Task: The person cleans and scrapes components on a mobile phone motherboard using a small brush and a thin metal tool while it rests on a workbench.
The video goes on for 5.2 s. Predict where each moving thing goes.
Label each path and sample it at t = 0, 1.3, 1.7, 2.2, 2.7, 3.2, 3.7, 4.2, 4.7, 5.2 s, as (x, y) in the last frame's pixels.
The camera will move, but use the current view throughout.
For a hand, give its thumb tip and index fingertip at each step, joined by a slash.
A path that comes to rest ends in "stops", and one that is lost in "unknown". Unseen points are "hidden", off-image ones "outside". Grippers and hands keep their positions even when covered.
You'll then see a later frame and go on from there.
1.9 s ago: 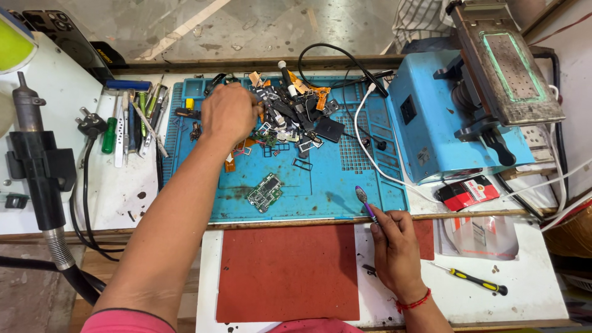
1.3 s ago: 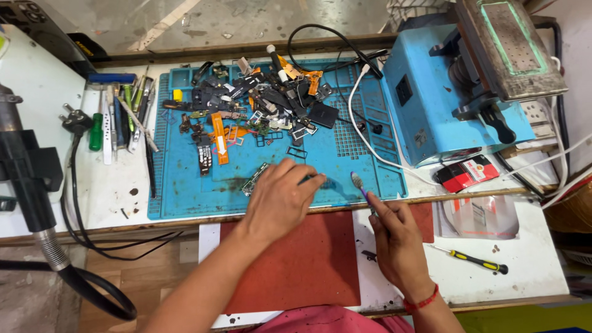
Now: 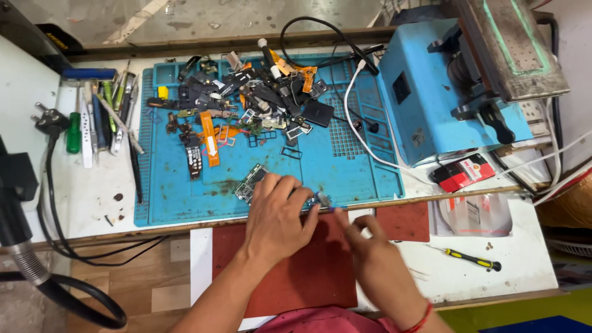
purple toothbrush: (331, 206) (341, 189) (330, 201) (333, 188) (338, 179) (331, 194) (331, 196) (339, 181) (331, 186) (349, 186)
small blue circuit board: (314, 200) (315, 189) stops
left hand: (316, 205)/(309, 195) (317, 200)/(310, 191) (314, 192)/(312, 181) (313, 191)/(310, 183) (313, 194)/(310, 186) (314, 192)/(310, 185) (314, 193)/(309, 187) (316, 195)/(309, 189) (320, 193)/(309, 185) (311, 192)/(309, 188)
right hand: (353, 245)/(335, 209) (357, 225)/(348, 197) (350, 235)/(333, 201) (352, 216)/(336, 190) (354, 209)/(344, 181) (352, 227)/(337, 198) (357, 231)/(336, 194) (363, 215)/(347, 182) (350, 218)/(336, 190) (364, 218)/(355, 188)

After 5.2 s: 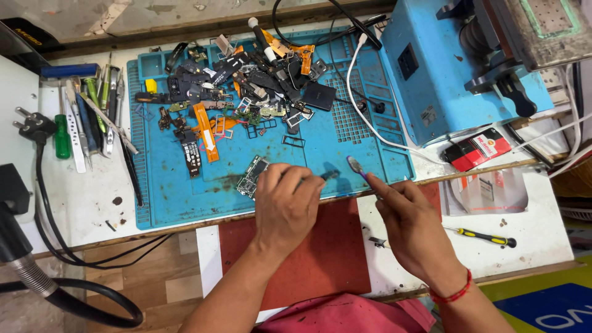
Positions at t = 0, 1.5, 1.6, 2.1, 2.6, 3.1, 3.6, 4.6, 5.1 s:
purple toothbrush: (363, 173) (338, 189) (345, 176) (373, 176) (374, 191) (371, 201) (367, 204) (339, 187) (348, 179)
green phone motherboard: (253, 177) (253, 177) (253, 177) (253, 177) (255, 177) (257, 178) (259, 179) (328, 183) (328, 181)
small blue circuit board: (327, 176) (332, 182) (329, 184) (327, 184) (265, 123) stops
left hand: (323, 183)/(320, 179) (328, 211)/(324, 192) (327, 212)/(325, 193) (332, 197)/(322, 179) (282, 131)/(267, 133) (311, 157)/(293, 150) (273, 197)/(245, 177) (330, 206)/(314, 168) (328, 202)/(316, 165)
right hand: (381, 206)/(370, 175) (365, 221)/(344, 190) (367, 210)/(353, 177) (381, 203)/(377, 175) (382, 213)/(378, 190) (377, 220)/(375, 197) (375, 223)/(374, 201) (375, 210)/(350, 182) (377, 209)/(350, 180)

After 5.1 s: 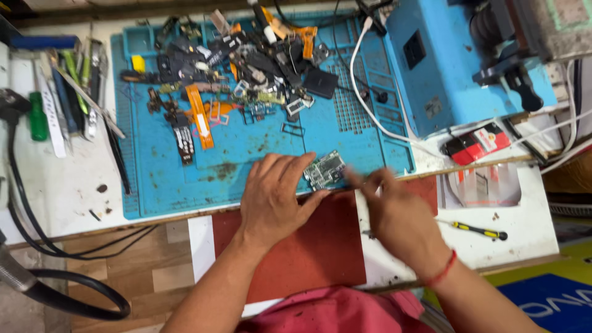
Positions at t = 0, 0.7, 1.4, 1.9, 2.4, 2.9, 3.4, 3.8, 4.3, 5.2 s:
purple toothbrush: (345, 170) (338, 184) (336, 160) (338, 158) (327, 175) (331, 183) (338, 166) (329, 183) (338, 181) (338, 178)
left hand: (324, 193)/(313, 155) (326, 193)/(312, 154) (324, 192)/(314, 157) (326, 191)/(316, 180) (326, 188)/(308, 156) (324, 189)/(310, 159) stops
right hand: (372, 201)/(347, 171) (375, 218)/(344, 183) (369, 199)/(348, 165) (368, 195)/(344, 161) (360, 204)/(332, 174) (358, 210)/(337, 180) (367, 193)/(342, 168) (364, 209)/(337, 182) (369, 214)/(342, 184) (376, 217)/(342, 177)

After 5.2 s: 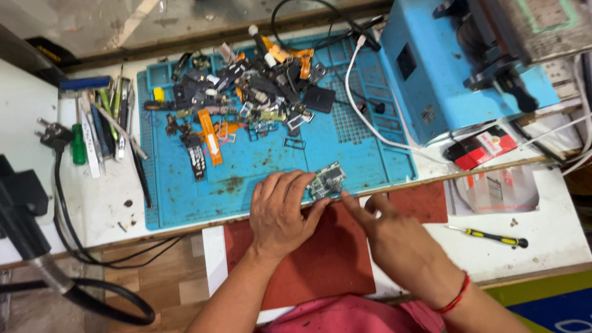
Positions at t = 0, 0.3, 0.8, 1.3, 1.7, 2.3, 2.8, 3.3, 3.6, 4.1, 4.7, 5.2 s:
purple toothbrush: (339, 191) (338, 187) (335, 182) (346, 179) (327, 197) (335, 190) (321, 195) (327, 194) (340, 179) (342, 176) (328, 198) (338, 183)
left hand: (326, 199)/(309, 175) (326, 199)/(309, 173) (324, 199)/(311, 173) (328, 199)/(312, 172) (317, 207)/(315, 162) (319, 206)/(312, 161) (320, 204)/(304, 161) (320, 205)/(304, 161) (324, 206)/(308, 163) (326, 209)/(309, 166) (322, 207)/(309, 163) (320, 209)/(313, 161)
right hand: (377, 228)/(342, 190) (371, 223)/(342, 185) (367, 216)/(341, 180) (382, 205)/(350, 173) (369, 222)/(332, 196) (369, 211)/(336, 185) (360, 224)/(326, 196) (360, 223)/(330, 197) (367, 206)/(344, 179) (373, 211)/(349, 177) (362, 230)/(333, 197) (379, 195)/(340, 183)

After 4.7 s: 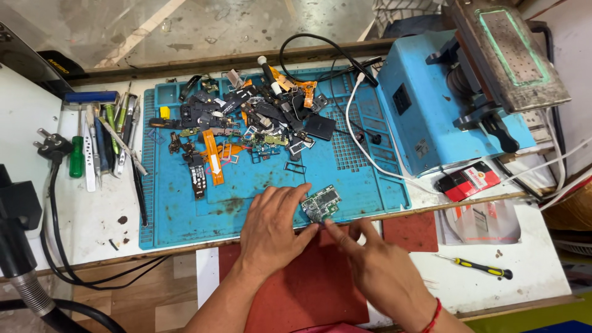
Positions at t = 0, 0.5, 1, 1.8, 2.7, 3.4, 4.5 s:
purple toothbrush: (323, 220) (333, 206) (332, 198) (329, 207) (325, 225) (331, 195) (322, 221)
left hand: (317, 228)/(306, 185) (315, 231)/(310, 183) (313, 230)/(311, 182) (321, 224)/(309, 183) (317, 225)/(305, 207) (320, 227)/(310, 200) (318, 229)/(306, 200)
right hand: (355, 253)/(328, 220) (371, 219)/(334, 206) (372, 210)/(335, 196) (353, 233)/(336, 209) (357, 253)/(332, 226) (363, 232)/(340, 199) (359, 253)/(329, 222)

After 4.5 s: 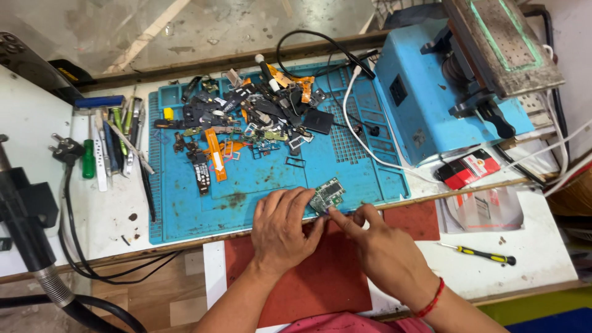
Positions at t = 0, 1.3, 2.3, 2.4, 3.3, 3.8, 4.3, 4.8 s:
purple toothbrush: (327, 208) (327, 192) (327, 199) (337, 199) (333, 204) (333, 196) (330, 208) (345, 187)
left hand: (323, 216)/(310, 188) (360, 293)/(340, 250) (340, 222)/(317, 191) (330, 213)/(307, 181) (329, 210)/(309, 183) (329, 208)/(310, 183) (328, 214)/(309, 187) (332, 214)/(310, 188)
right hand: (363, 239)/(333, 210) (349, 218)/(334, 194) (360, 225)/(333, 198) (361, 222)/(342, 196) (366, 229)/(338, 203) (368, 226)/(341, 198) (360, 233)/(336, 205) (372, 211)/(353, 188)

